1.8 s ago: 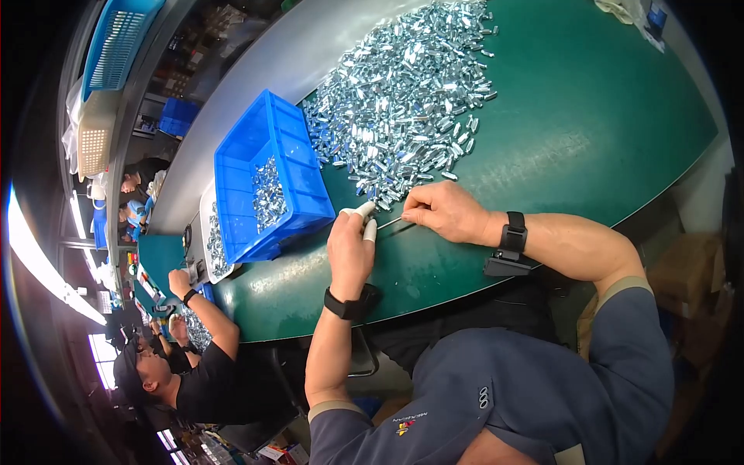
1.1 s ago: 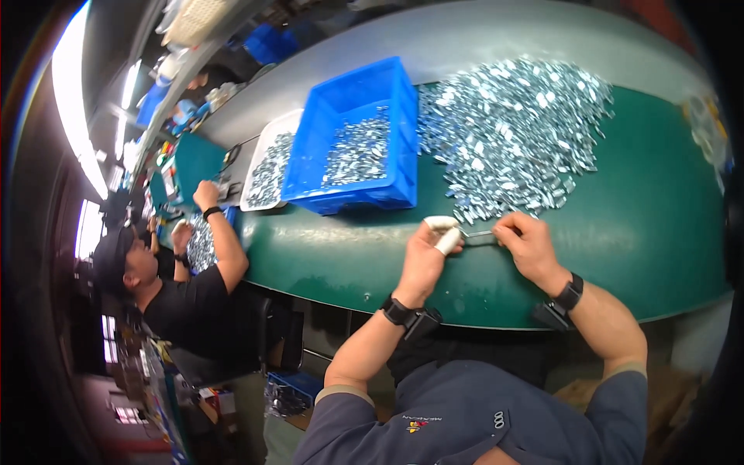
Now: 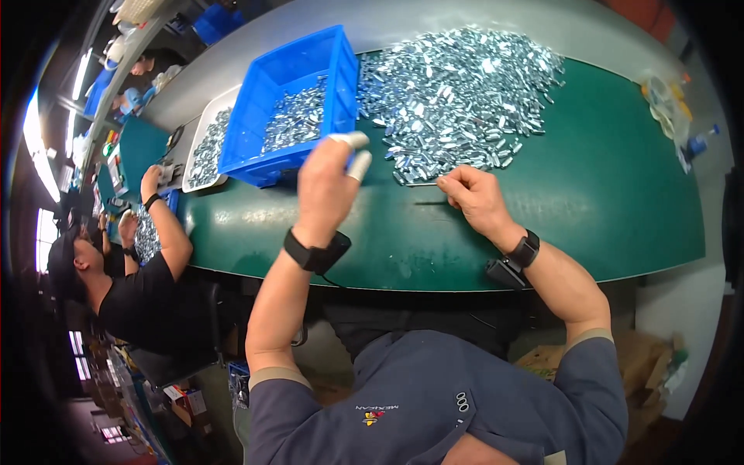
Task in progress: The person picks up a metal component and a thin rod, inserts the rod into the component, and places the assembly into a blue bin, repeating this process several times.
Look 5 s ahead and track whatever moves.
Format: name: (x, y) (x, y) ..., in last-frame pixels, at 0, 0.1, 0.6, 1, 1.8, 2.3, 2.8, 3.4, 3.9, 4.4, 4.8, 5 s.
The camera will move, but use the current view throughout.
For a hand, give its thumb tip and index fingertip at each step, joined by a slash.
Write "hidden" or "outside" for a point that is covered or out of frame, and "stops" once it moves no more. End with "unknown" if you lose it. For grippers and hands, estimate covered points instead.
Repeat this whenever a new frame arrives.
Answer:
thin metal rod: (424, 184) (425, 188) (425, 195) (430, 205) (446, 204) (450, 214) (451, 211) (444, 202) (432, 200) (425, 191) (426, 198) (428, 207)
small silver metal component: hidden (400, 178) (407, 199) (420, 206) (425, 205) (425, 212) (431, 210) (413, 204) hidden hidden hidden hidden
small silver metal component: hidden hidden (390, 179) (390, 179) (390, 179) (390, 179) (390, 179) (390, 179) (390, 179) (396, 197) (406, 200) (416, 209)
left hand: (364, 160)/(362, 141) (393, 186)/(397, 170) (402, 206)/(398, 198) (418, 210)/(415, 200) (431, 211)/(428, 200) (435, 218)/(431, 209) (434, 215)/(430, 207) (413, 211)/(412, 202) (332, 158)/(328, 136) (396, 203)/(399, 191) (407, 205)/(408, 193) (413, 215)/(416, 203)
right hand: (441, 179)/(446, 195) (442, 184)/(447, 195) (441, 195)/(447, 198) (437, 202)/(445, 211) (458, 204)/(458, 204) (462, 209)/(467, 219) (458, 208)/(463, 216) (462, 195)/(464, 208) (450, 192)/(454, 207) (445, 188)/(448, 197) (442, 193)/(447, 205) (436, 199)/(444, 215)

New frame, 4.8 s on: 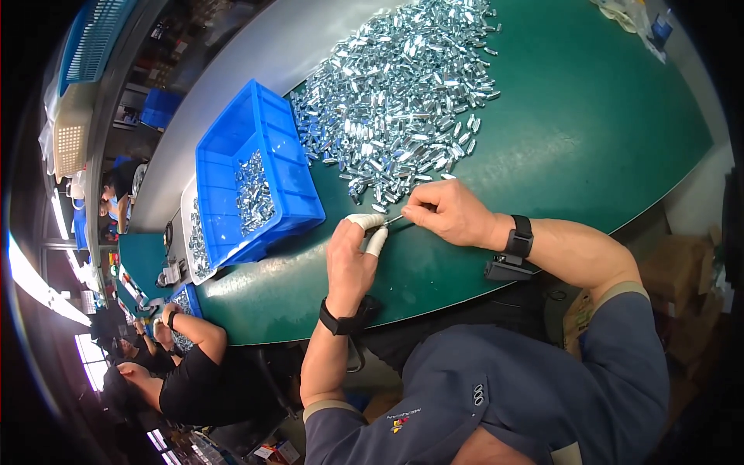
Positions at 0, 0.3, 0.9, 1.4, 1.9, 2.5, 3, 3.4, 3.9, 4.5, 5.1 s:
thin metal rod: (394, 219) (400, 227) (390, 207) (388, 206) (385, 208) (390, 225) (391, 198) (388, 197) (389, 207) (385, 208) (385, 201)
small silver metal component: hidden hidden hidden (350, 198) (359, 218) (381, 229) hidden hidden hidden hidden hidden
small silver metal component: hidden hidden hidden hidden hidden hidden (362, 191) (358, 200) (368, 216) (348, 224) hidden
left hand: (381, 231)/(377, 220) (391, 238)/(388, 227) (261, 230)/(252, 221) (352, 205)/(347, 193) (363, 225)/(358, 213) (378, 237)/(378, 226) (296, 213)/(288, 198) (354, 208)/(349, 198) (370, 221)/(366, 210) (335, 231)/(333, 221) (348, 194)/(344, 181)
right hand: (407, 208)/(419, 215) (404, 217)/(421, 226) (405, 195)/(416, 211) (404, 196)/(417, 210) (404, 198)/(415, 206) (397, 216)/(411, 228) (406, 187)/(415, 207) (406, 188)/(413, 198) (404, 196)/(415, 205) (402, 197)/(410, 219) (402, 190)/(410, 209)

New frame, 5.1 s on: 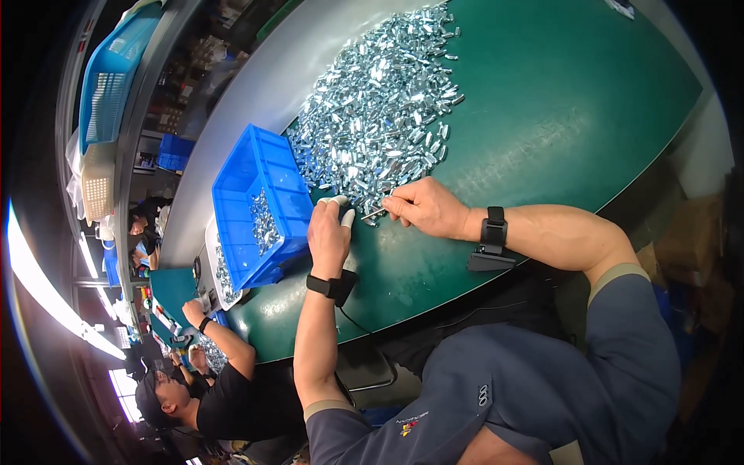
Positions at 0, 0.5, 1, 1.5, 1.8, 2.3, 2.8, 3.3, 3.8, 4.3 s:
small silver metal component: (346, 206) (357, 225) (369, 228) (330, 235) hidden hidden hidden hidden hidden hidden
small silver metal component: hidden (360, 216) (360, 216) (360, 216) (360, 216) (358, 218) (368, 223) (334, 233) hidden hidden
left hand: (348, 212)/(342, 200) (359, 230)/(352, 223) (368, 233)/(363, 226) (328, 243)/(322, 236) (297, 234)/(289, 222) (355, 222)/(351, 211) (362, 227)/(357, 221) (330, 243)/(322, 235) (338, 213)/(330, 196) (348, 218)/(340, 210)

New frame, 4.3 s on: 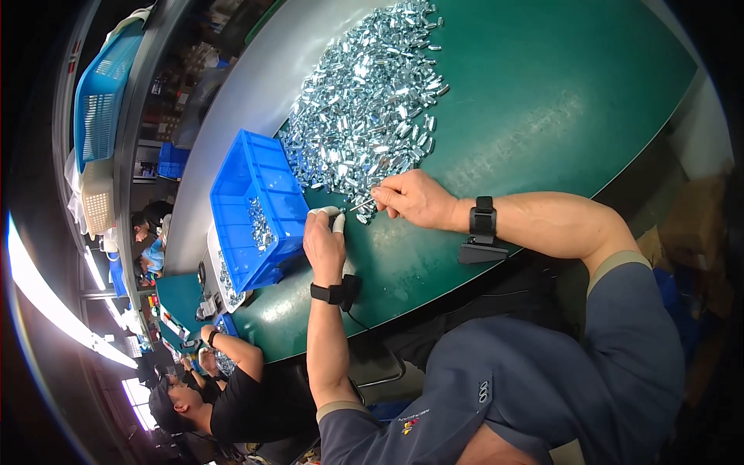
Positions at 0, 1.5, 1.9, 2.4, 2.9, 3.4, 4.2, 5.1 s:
thin metal rod: (362, 205) (364, 207) (361, 215) (364, 212) (366, 220) (370, 226) (358, 215) (363, 222)
small silver metal component: (339, 212) (243, 244) hidden hidden hidden hidden hidden hidden
small silver metal component: hidden hidden (323, 186) (353, 220) (358, 225) (365, 232) hidden hidden
small silver metal component: hidden hidden hidden hidden (343, 215) (343, 215) (343, 215) (350, 231)
left hand: (341, 217)/(332, 210) (256, 248)/(246, 241) (324, 193)/(317, 179) (353, 227)/(346, 219) (360, 232)/(352, 223) (373, 237)/(366, 227) (327, 226)/(321, 210) (352, 234)/(346, 227)
right hand: (373, 191)/(385, 210) (372, 190)/(386, 212) (369, 200)/(385, 218) (371, 200)/(387, 217) (373, 211)/(391, 218) (369, 222)/(393, 231) (368, 204)/(384, 216) (372, 211)/(387, 217)

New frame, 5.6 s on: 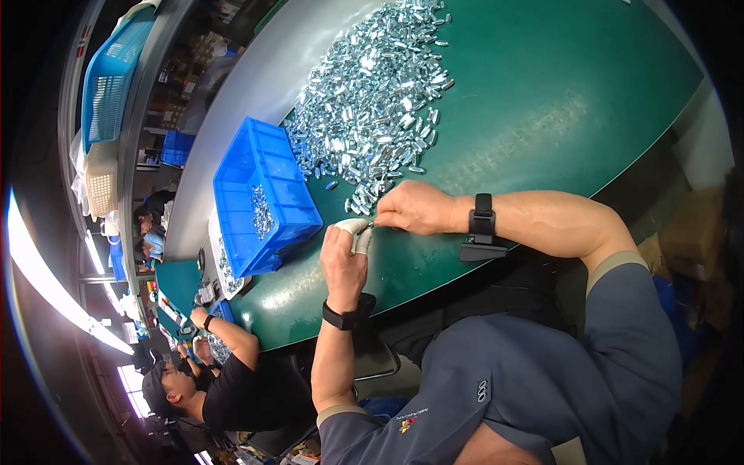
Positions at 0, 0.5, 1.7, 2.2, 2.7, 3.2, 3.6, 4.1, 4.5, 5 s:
thin metal rod: (371, 224) (362, 201) (375, 202) (386, 184) (384, 190) (402, 183) (408, 186) (419, 191) (414, 200) (418, 208)
small silver metal component: hidden hidden hidden hidden hidden (358, 200) (370, 205) (382, 207) (385, 212) (391, 218)
left hand: (369, 231)/(363, 222) (282, 236)/(273, 229) (371, 214)/(365, 205) (344, 232)/(337, 223) (355, 213)/(345, 201) (358, 205)/(352, 200) (371, 212)/(367, 203) (383, 217)/(379, 207) (386, 220)/(382, 211) (395, 223)/(394, 215)
right hand: (373, 220)/(387, 221) (372, 195)/(384, 207) (378, 195)/(393, 205) (391, 175)/(404, 194) (385, 164)/(399, 185) (408, 167)/(421, 186) (419, 171)/(428, 186) (428, 178)/(437, 191) (417, 191)/(424, 199) (421, 206)/(428, 208)

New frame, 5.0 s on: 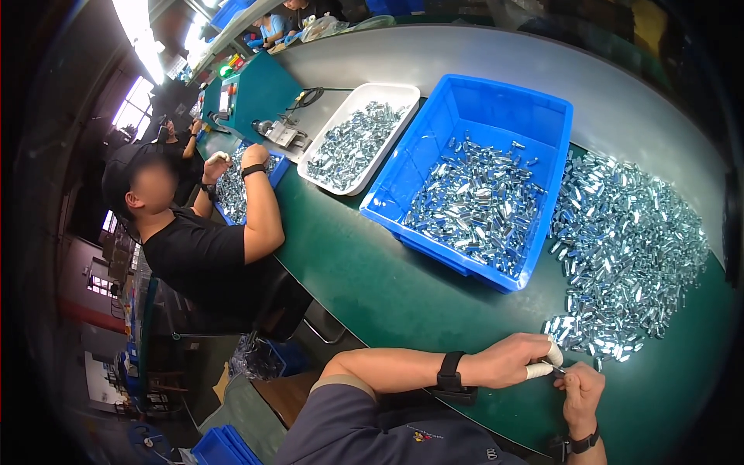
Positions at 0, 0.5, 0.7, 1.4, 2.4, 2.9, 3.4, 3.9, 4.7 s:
thin metal rod: (559, 369) (556, 374) (565, 366) (558, 344) (556, 352) (559, 352) (554, 355) (563, 348) (560, 343)
small silver metal component: hidden hidden hidden (541, 323) (529, 333) (532, 334) (535, 341) (525, 326) hidden
left hand: (547, 371)/(553, 363) (547, 379)/(553, 369) (547, 371)/(554, 362) (530, 327)/(546, 317) (523, 335)/(525, 325) (526, 337)/(533, 327) (529, 348)/(537, 337) (514, 326)/(525, 320) (529, 327)/(534, 319)
right hand: (564, 374)/(562, 376) (571, 371)/(568, 379) (582, 365)/(574, 378) (571, 349)/(570, 340) (567, 357)/(566, 348) (571, 357)/(571, 348) (566, 358)/(559, 355) (578, 352)/(566, 361) (578, 347)/(569, 354)

